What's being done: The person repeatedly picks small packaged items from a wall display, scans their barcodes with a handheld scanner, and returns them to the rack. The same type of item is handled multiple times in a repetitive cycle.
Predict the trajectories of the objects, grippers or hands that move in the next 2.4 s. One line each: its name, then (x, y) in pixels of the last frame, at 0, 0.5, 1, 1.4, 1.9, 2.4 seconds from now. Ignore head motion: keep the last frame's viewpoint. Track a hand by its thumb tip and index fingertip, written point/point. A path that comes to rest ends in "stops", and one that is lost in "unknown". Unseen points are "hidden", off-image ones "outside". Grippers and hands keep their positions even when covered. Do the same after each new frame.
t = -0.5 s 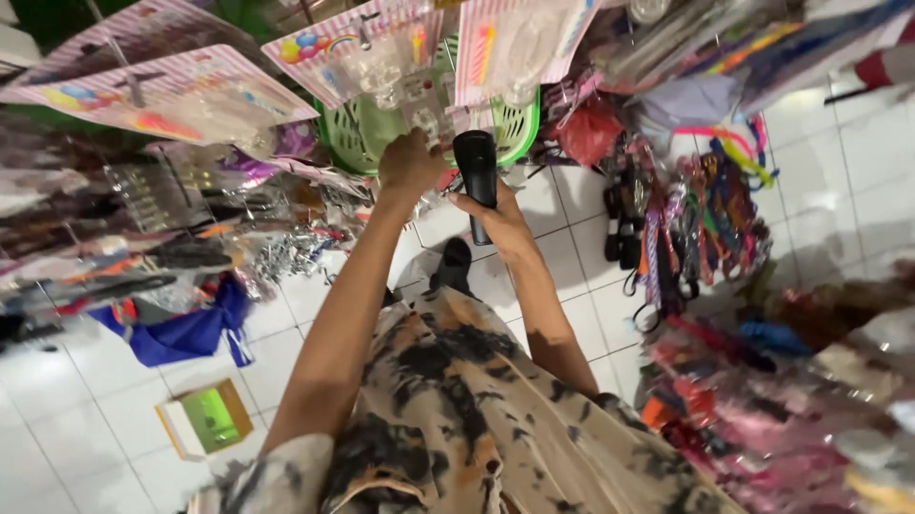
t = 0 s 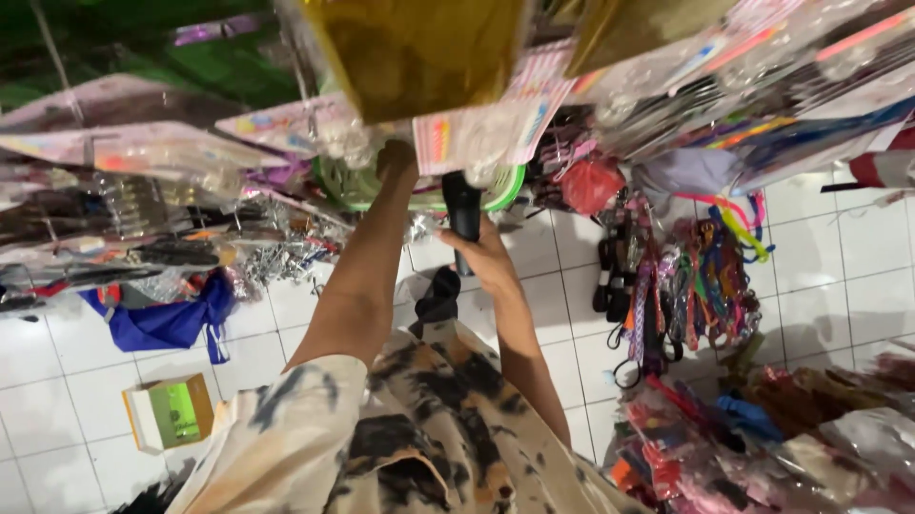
black handheld barcode scanner: (463, 214) (464, 203) (443, 205) (384, 280) (274, 345) (270, 342)
small pink birthday candle pack: hidden hidden (410, 188) (280, 318) (208, 369) (180, 384)
left hand: (428, 154)/(411, 141) (408, 147)/(396, 132) (408, 195)/(374, 160) (290, 337)/(251, 284) (208, 391)/(200, 363) (197, 414)/(163, 378)
right hand: (439, 233)/(449, 214) (437, 220)/(448, 209) (423, 212)/(422, 204) (356, 298)/(372, 275) (240, 382)/(250, 356) (237, 377)/(251, 350)

